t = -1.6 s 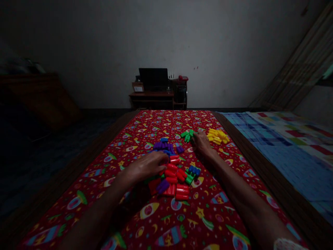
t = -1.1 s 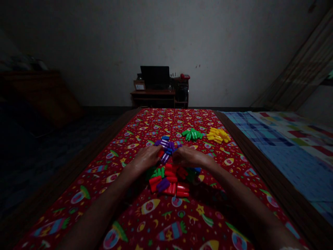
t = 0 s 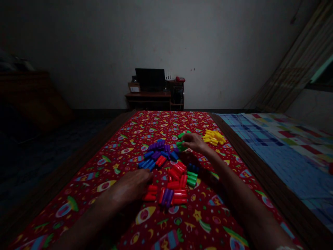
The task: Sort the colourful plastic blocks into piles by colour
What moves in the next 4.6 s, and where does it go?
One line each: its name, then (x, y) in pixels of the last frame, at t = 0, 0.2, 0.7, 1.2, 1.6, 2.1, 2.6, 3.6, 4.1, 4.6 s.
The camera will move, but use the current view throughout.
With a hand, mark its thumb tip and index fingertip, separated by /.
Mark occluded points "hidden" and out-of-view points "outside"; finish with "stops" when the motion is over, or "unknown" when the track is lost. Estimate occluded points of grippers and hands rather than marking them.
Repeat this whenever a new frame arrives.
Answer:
green plastic block: (181, 146) (192, 143) (195, 145) (195, 145) (195, 145) (195, 145) hidden hidden hidden hidden
green plastic block: (145, 184) (145, 184) (145, 184) (154, 169) (160, 160) (198, 137) hidden hidden hidden hidden
green plastic block: (192, 179) (192, 179) (192, 179) (192, 179) (192, 179) (192, 179) (192, 179) (192, 133) hidden hidden
left hand: (144, 188)/(148, 189) (148, 182)/(150, 182) (162, 161)/(163, 159) unknown
right hand: (183, 145)/(181, 143) (196, 141)/(194, 140) (166, 156)/(163, 156) (168, 159)/(164, 158) (166, 158)/(163, 160) (196, 136)/(194, 135) (187, 146)/(186, 147) (190, 136)/(188, 133) (184, 144)/(186, 132) (181, 141)/(182, 133)

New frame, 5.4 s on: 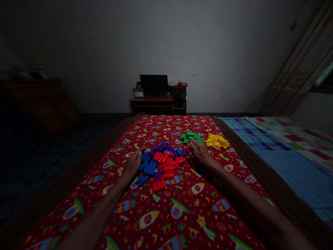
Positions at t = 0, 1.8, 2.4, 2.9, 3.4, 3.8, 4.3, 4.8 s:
red plastic block: hidden hidden (223, 161) (241, 167) (241, 167) (241, 167) (241, 167) hidden
red plastic block: hidden hidden hidden (177, 185) (229, 160) (232, 171) (232, 171) hidden
red plastic block: hidden hidden hidden hidden hidden (168, 182) (194, 168) hidden
left hand: (141, 152)/(146, 150) (158, 178)/(162, 172) (170, 184)/(172, 167) (175, 185)/(176, 168) (174, 204)/(181, 188) (169, 180)/(172, 171) (171, 181)/(168, 178) (172, 181)/(173, 176)

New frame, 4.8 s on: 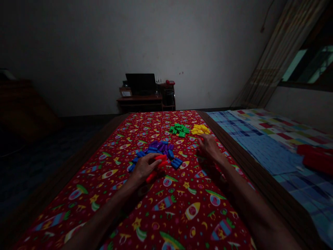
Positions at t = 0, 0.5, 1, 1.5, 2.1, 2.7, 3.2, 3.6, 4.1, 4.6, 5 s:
red plastic block: (161, 158) (196, 137) hidden hidden hidden hidden hidden hidden hidden hidden hidden
red plastic block: hidden (158, 159) (155, 159) (179, 147) (209, 140) hidden hidden hidden hidden hidden hidden
red plastic block: hidden hidden hidden (154, 162) (154, 159) (198, 136) hidden hidden hidden hidden hidden
red plastic block: hidden hidden hidden hidden (149, 176) (150, 174) (158, 166) (167, 162) (210, 141) hidden hidden
red plastic block: hidden hidden hidden hidden hidden hidden hidden hidden (158, 173) (147, 165) (165, 162)
left hand: (161, 159)/(162, 158) (157, 162)/(160, 158) (156, 162)/(156, 159) (157, 164)/(156, 160) (156, 158)/(157, 158) (151, 179)/(155, 169) (158, 173)/(162, 161) (166, 159)/(169, 163) (158, 176)/(159, 172) (146, 168)/(145, 167) (167, 165)/(165, 160)
right hand: (197, 139)/(195, 139) (197, 140)/(196, 141) (190, 142)/(187, 142) (185, 147)/(180, 147) (213, 137)/(210, 138) (196, 138)/(197, 144) (213, 134)/(212, 136) (169, 167)/(164, 158) (212, 141)/(210, 137) (217, 146)/(216, 146) (189, 144)/(188, 146)

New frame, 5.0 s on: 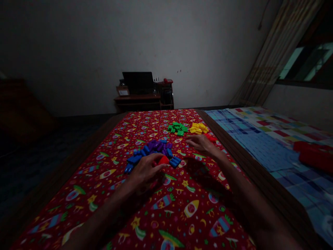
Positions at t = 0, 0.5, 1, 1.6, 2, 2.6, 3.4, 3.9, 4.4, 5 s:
red plastic block: (164, 161) (203, 135) hidden hidden hidden hidden hidden hidden hidden hidden
red plastic block: hidden hidden (144, 168) (165, 159) (207, 139) hidden hidden hidden hidden hidden
left hand: (165, 163)/(164, 159) (149, 162)/(150, 158) (143, 166)/(143, 162) (162, 161)/(164, 163) (138, 147)/(141, 146) (125, 153)/(129, 150) (126, 154)/(131, 153) (127, 154)/(131, 152) (128, 149)/(138, 146) (139, 154)/(143, 154)
right hand: (188, 143)/(186, 145) (204, 133)/(201, 134) (199, 135)/(196, 135) (170, 159)/(168, 159) (207, 136)/(207, 135) (195, 144)/(191, 144) (198, 141)/(202, 137) (176, 139)/(176, 139) (141, 149)/(139, 156) (163, 147)/(164, 145)

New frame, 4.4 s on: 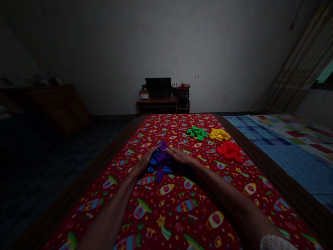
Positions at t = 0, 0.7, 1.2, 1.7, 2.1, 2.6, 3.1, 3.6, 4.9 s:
purple plastic block: hidden (189, 146) (206, 150) stops
purple plastic block: hidden (162, 145) (162, 145) (171, 148) (188, 146) hidden hidden hidden hidden
purple plastic block: hidden hidden hidden hidden hidden (164, 145) (178, 153) (200, 143) hidden
left hand: (153, 148)/(160, 146) (163, 154)/(165, 154) (165, 145)/(165, 141) (171, 149)/(170, 152) (172, 152)/(171, 153) (170, 148)/(169, 142) (181, 149)/(179, 143) (172, 156)/(174, 152) (166, 158)/(167, 155)
right hand: (165, 149)/(162, 155) (185, 149)/(185, 148) (181, 154)/(178, 150) (177, 152)/(175, 150) (190, 149)/(189, 149) (184, 149)/(180, 144) (182, 153)/(177, 147) (200, 142)/(198, 142) (180, 160)/(182, 160)

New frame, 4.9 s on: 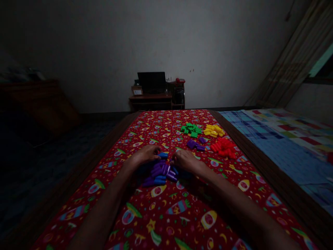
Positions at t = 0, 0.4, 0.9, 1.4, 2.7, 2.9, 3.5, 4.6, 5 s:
purple plastic block: hidden hidden (169, 150) (196, 141) hidden hidden hidden hidden hidden
purple plastic block: hidden hidden hidden (170, 171) (165, 153) (168, 153) (195, 138) hidden hidden
left hand: (158, 157)/(160, 154) (161, 162)/(162, 162) (171, 150)/(170, 149) (165, 173)/(168, 166) (165, 158)/(167, 151) (168, 158)/(169, 148) (157, 166)/(159, 167) (153, 157)/(154, 152) (154, 154)/(155, 145)
right hand: (173, 159)/(175, 159) (191, 140)/(188, 140) (178, 144)/(176, 147) (195, 143)/(197, 142) (180, 143)/(180, 148) (173, 152)/(173, 155) (192, 137)/(192, 141) (183, 144)/(185, 149) (170, 158)/(167, 152)

